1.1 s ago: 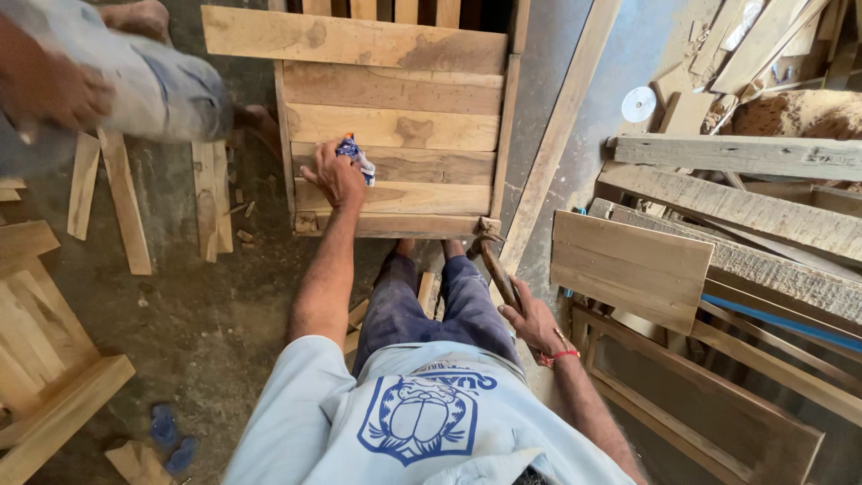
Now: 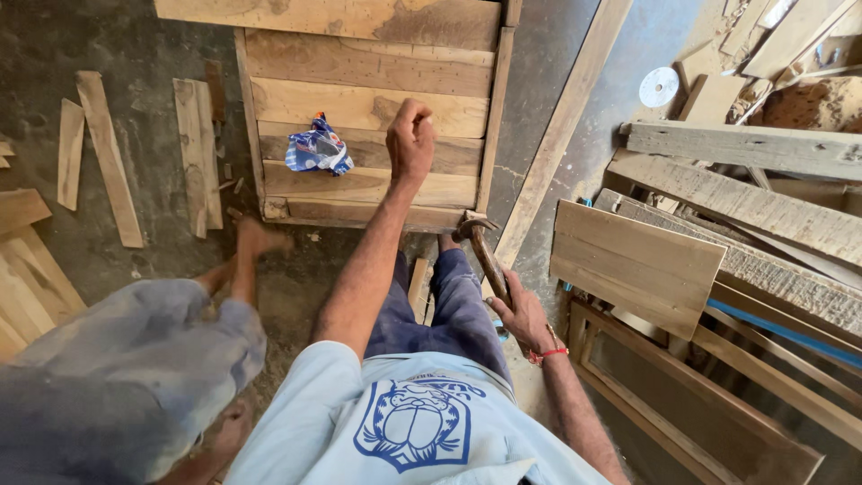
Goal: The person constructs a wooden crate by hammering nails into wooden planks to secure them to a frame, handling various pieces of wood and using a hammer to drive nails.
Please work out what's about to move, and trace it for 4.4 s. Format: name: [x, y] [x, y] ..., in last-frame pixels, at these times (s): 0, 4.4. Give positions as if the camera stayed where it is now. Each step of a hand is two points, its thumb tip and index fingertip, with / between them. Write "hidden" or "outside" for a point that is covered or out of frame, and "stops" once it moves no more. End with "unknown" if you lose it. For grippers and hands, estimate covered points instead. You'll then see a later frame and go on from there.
claw hammer with wooden handle: [486, 261] [543, 84]
left hand: [423, 118]/[427, 114] outside
right hand: [491, 300]/[502, 268] [539, 99]/[551, 74]

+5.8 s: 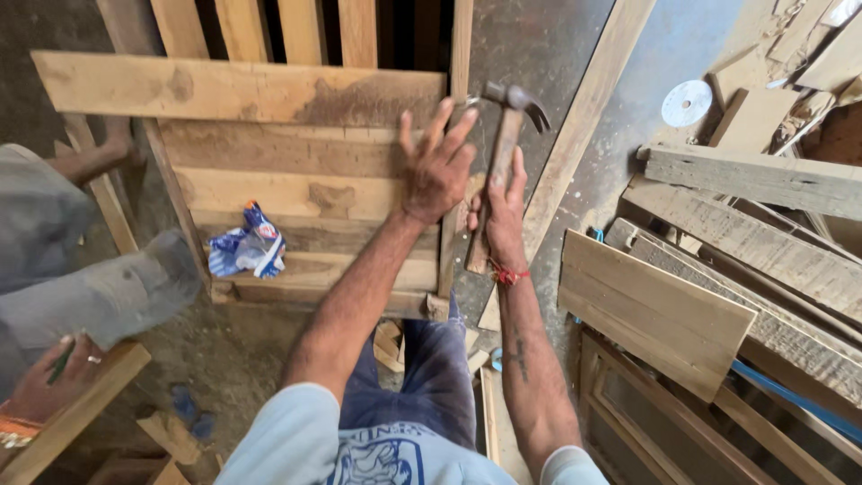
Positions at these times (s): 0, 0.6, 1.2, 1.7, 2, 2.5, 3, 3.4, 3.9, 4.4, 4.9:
narrow wooden strip: [451, 216] [452, 199] [451, 203] [451, 197] [451, 197] [455, 194] [454, 192] [455, 188] stops
left hand: [470, 147]/[468, 151] [466, 143]/[468, 138] [463, 143]/[464, 139] [413, 300]/[416, 293] [442, 280]/[441, 276] [444, 265]/[445, 261] stops
right hand: [496, 174]/[520, 146] [493, 171]/[519, 135] [482, 175]/[513, 137] [481, 174]/[512, 138] [480, 173]/[513, 139] [479, 172]/[513, 138] [481, 173]/[513, 139] [481, 171]/[514, 139] [482, 170]/[514, 138] [480, 169]/[511, 137] [475, 176]/[510, 145]

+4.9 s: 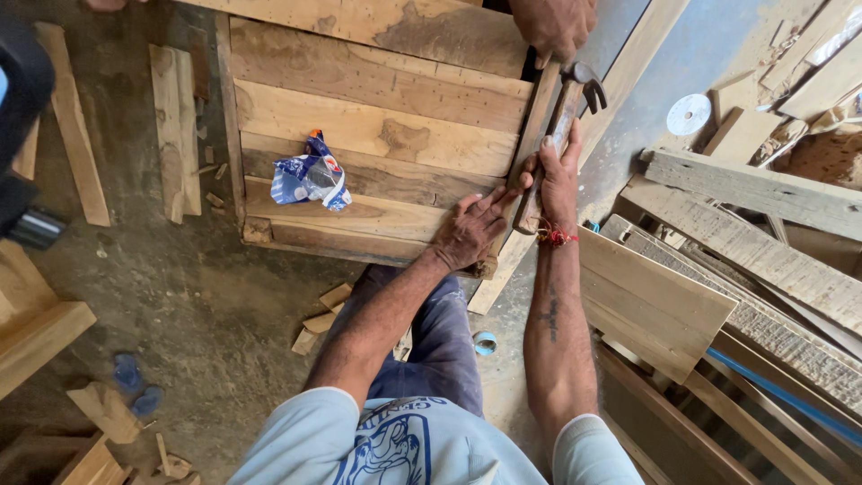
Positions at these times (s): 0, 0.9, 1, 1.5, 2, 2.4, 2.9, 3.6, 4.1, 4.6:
claw hammer with wooden handle: [558, 132] [562, 137] [562, 134] [563, 255] [507, 363] [498, 330] [496, 346] stops
narrow wooden strip: [527, 148] [529, 144] [528, 142] [501, 210] stops
left hand: [496, 230]/[500, 226] [499, 229]/[520, 214] [499, 229]/[519, 214] [431, 286]/[437, 278] [314, 284]/[313, 283] [308, 272]/[307, 268] [290, 281]/[288, 276] [304, 273]/[303, 268] [298, 283]/[296, 279] [300, 282]/[299, 276]
right hand: [545, 143]/[573, 120] [528, 152]/[574, 128] [528, 151]/[575, 127] [546, 256]/[573, 245] [484, 368]/[498, 358] [476, 343]/[505, 317] [473, 352]/[497, 334] stops

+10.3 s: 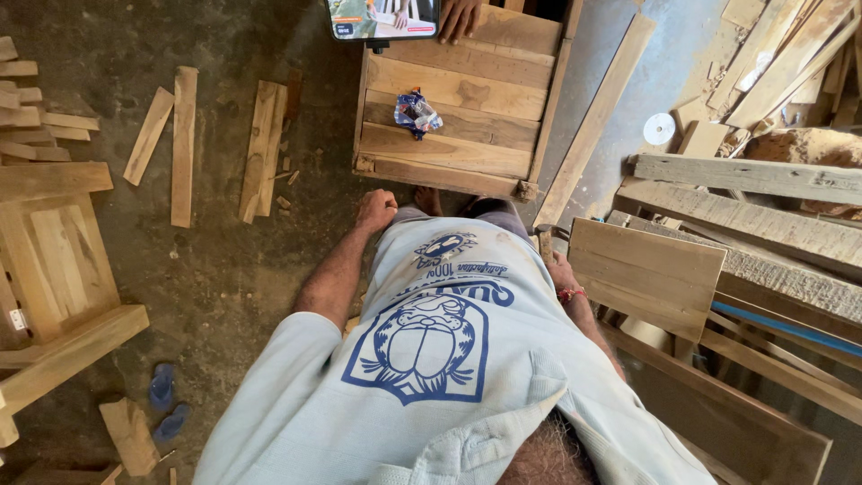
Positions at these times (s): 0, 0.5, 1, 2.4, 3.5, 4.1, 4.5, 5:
claw hammer with wooden handle: [545, 249] [548, 259] [577, 265] [644, 248] [643, 248] [632, 271] [617, 263] [624, 175]
left hand: [395, 209]/[393, 206] [410, 201]/[409, 195] [414, 207]/[414, 202] [498, 224]/[498, 218] [497, 225]/[498, 219] [513, 203]/[513, 195] [524, 109]/[524, 108] [527, 61]/[531, 52]
right hand: [533, 256]/[546, 245] [538, 267]/[547, 254] [559, 266]/[575, 259] [633, 256]/[640, 244] [631, 258]/[639, 244] [619, 274]/[628, 259] [606, 269]/[619, 253] [609, 200]/[640, 170]

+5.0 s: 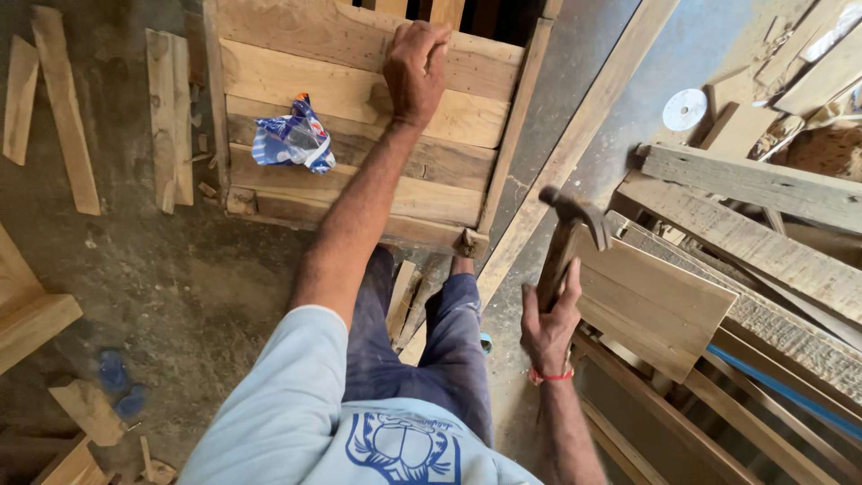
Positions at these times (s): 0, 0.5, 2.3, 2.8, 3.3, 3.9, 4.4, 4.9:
claw hammer with wooden handle: [558, 256] [508, 98] [500, 97] [504, 101] [505, 91] [496, 98] [493, 77] [514, 101]
left hand: [443, 39]/[446, 27] [453, 35]/outside unknown
right hand: [529, 285]/[579, 259] [500, 149]/[520, 106] [491, 155]/[506, 119] [503, 149]/[513, 112] [498, 149]/[509, 112] [490, 154]/[503, 120] [491, 135]/[497, 92] [502, 140]/[503, 125]

